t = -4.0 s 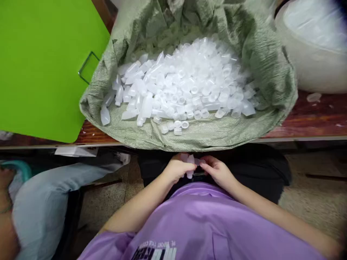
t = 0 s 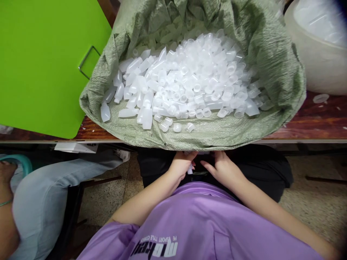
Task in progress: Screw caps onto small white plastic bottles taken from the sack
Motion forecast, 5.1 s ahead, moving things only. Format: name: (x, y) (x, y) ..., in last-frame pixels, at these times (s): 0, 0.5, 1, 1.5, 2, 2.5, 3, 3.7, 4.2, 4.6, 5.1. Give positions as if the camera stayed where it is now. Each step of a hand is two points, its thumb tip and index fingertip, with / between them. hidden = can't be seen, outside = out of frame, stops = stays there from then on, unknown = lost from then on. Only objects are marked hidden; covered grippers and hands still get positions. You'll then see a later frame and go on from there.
small white plastic bottle: (190, 169) (195, 168) (197, 164) (197, 163) (195, 161) (193, 161) (195, 157) hidden hidden hidden hidden
small white plastic cap: (190, 127) (189, 128) (206, 169) (206, 165) (202, 164) (200, 162) hidden hidden hidden hidden hidden
small white plastic cap: (223, 113) (223, 113) (223, 113) (223, 113) (223, 113) (223, 113) (223, 113) (220, 115) (228, 120) (228, 125) (227, 126)
left hand: (199, 150)/(193, 153) (198, 162)/(194, 156) (198, 156)/(195, 153) (198, 153)/(195, 155) (195, 149)/(191, 156) (195, 150)/(192, 155) (196, 149)/(193, 152) (133, 119)/(140, 113) (145, 80)/(127, 78) (143, 96)/(131, 77) (136, 94)/(124, 72)
right hand: (204, 161)/(208, 153) (190, 129)/(185, 122) (208, 173)/(203, 166) (203, 165)/(202, 170) (202, 164)/(201, 169) (199, 162)/(199, 164) (200, 155)/(199, 164) (215, 119)/(216, 113) (220, 125)/(222, 116) (220, 128)/(221, 120) (220, 128)/(220, 122)

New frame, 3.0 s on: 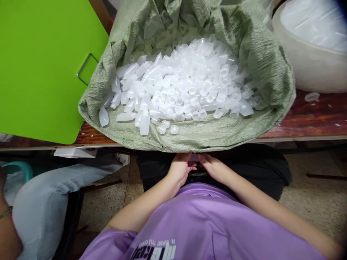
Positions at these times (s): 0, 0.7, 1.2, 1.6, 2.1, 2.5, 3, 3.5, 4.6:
small white plastic cap: (218, 113) (216, 117) (223, 121) (223, 126) (222, 127) (232, 118) (205, 168) (202, 172) (200, 173)
bunch of small white plastic bottles: hidden hidden hidden hidden (124, 83) (128, 85) (195, 174) (197, 176) (195, 178)
left hand: (194, 150)/(191, 153) (130, 123)/(136, 117) (141, 85)/(125, 83) (141, 100)/(128, 82) (133, 98)/(121, 77) (148, 108)/(133, 76) (196, 196)/(201, 167) (194, 195)/(201, 176) (189, 194)/(198, 180)
right hand: (199, 156)/(198, 165) (211, 120)/(212, 114) (215, 126)/(217, 117) (215, 128)/(216, 121) (215, 129)/(216, 123) (224, 125)/(226, 114) (203, 174)/(193, 164) (215, 182)/(202, 179) (211, 180)/(201, 177)

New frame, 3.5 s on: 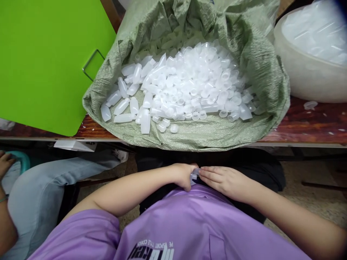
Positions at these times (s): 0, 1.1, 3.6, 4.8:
small white plastic cap: (174, 129) (174, 129) (201, 170) (206, 177)
bunch of small white plastic bottles: (194, 176) (191, 177) (187, 173) (195, 174)
left hand: (189, 193)/(198, 176) (184, 192)/(195, 180) (191, 187)/(191, 172) (196, 186)/(198, 177)
right hand: (211, 182)/(199, 179) (207, 180)/(197, 177) (201, 173)/(193, 162) (205, 182)/(198, 176)

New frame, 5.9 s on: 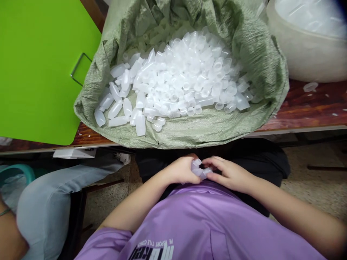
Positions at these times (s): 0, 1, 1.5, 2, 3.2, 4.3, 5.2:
bunch of small white plastic bottles: (198, 169) (191, 154) (190, 166) (191, 170) (190, 175) hidden (192, 160)
small white plastic cap: (219, 106) (219, 106) (219, 106) (219, 106) (219, 106) (219, 106) (204, 161)
small white plastic cap: hidden (228, 108) (229, 107) (209, 170) (201, 178) hidden hidden
left hand: (201, 182)/(199, 166) (192, 160)/(192, 156) (194, 177)/(199, 164) (203, 179)/(202, 168) (204, 182)/(202, 177) (192, 148)/(192, 153) (191, 150)/(195, 162)
right hand: (206, 173)/(202, 170) (217, 151)/(213, 147) (227, 111)/(230, 103) (211, 176)/(200, 171) (203, 175)/(203, 178) (223, 120)/(220, 117) (213, 168)/(203, 164)

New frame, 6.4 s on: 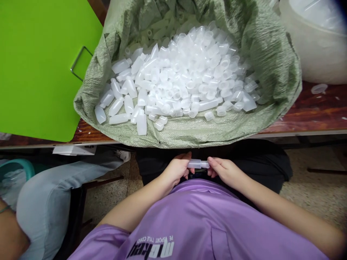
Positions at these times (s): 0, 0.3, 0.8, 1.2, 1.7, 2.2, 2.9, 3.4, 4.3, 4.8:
small white plastic cap: (205, 165) (204, 162) (205, 172) (202, 164) hidden hidden hidden hidden hidden hidden
bunch of small white plastic bottles: hidden hidden hidden (131, 118) (131, 118) (133, 121) (124, 105) (123, 101) (121, 102) (125, 98)
small white plastic cap: (221, 111) (221, 111) (221, 111) (221, 111) (221, 111) (221, 115) (222, 117) stops
left hand: (192, 151)/(194, 164) (191, 151)/(193, 163) (193, 156)/(193, 166) (191, 152)/(191, 162) (185, 173)/(190, 168) (146, 123)/(123, 101) (133, 111)/(122, 94) (132, 105)/(119, 94) (130, 110)/(121, 97) (133, 105)/(123, 95)
right hand: (207, 164)/(203, 166) (204, 166)/(203, 165) (203, 175)/(206, 174) (200, 159)/(202, 171) (226, 128)/(225, 129) (215, 119)/(221, 109) (217, 122)/(220, 114) (217, 123)/(220, 114) stops

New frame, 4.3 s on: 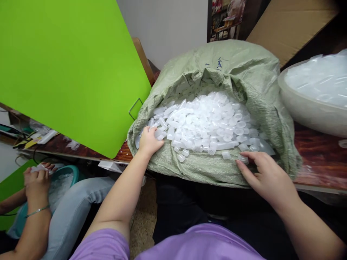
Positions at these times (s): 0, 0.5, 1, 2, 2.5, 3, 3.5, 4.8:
bunch of small white plastic bottles: (157, 133) (159, 130) (174, 164) (205, 214) (204, 209) (208, 214) (208, 216) (209, 208)
small white plastic cap: (243, 159) (243, 160) (250, 162) (228, 216) (228, 209) (227, 209) (224, 208) hidden
small white plastic cap: (226, 155) (226, 155) (226, 155) (226, 155) (226, 155) (226, 155) (226, 155) (225, 189)
left hand: (162, 140)/(158, 129) (164, 136)/(158, 128) (178, 178)/(178, 155) (206, 221)/(220, 214) (210, 219)/(219, 210) (216, 227)/(220, 214) (212, 226)/(220, 216) (219, 219)/(221, 206)
right hand: (239, 163)/(241, 155) (239, 164)/(241, 156) (243, 170)/(244, 154) (227, 209)/(233, 224) (229, 213)/(225, 206) (225, 204)/(231, 219) (221, 195)/(233, 218) (228, 197)/(219, 182)

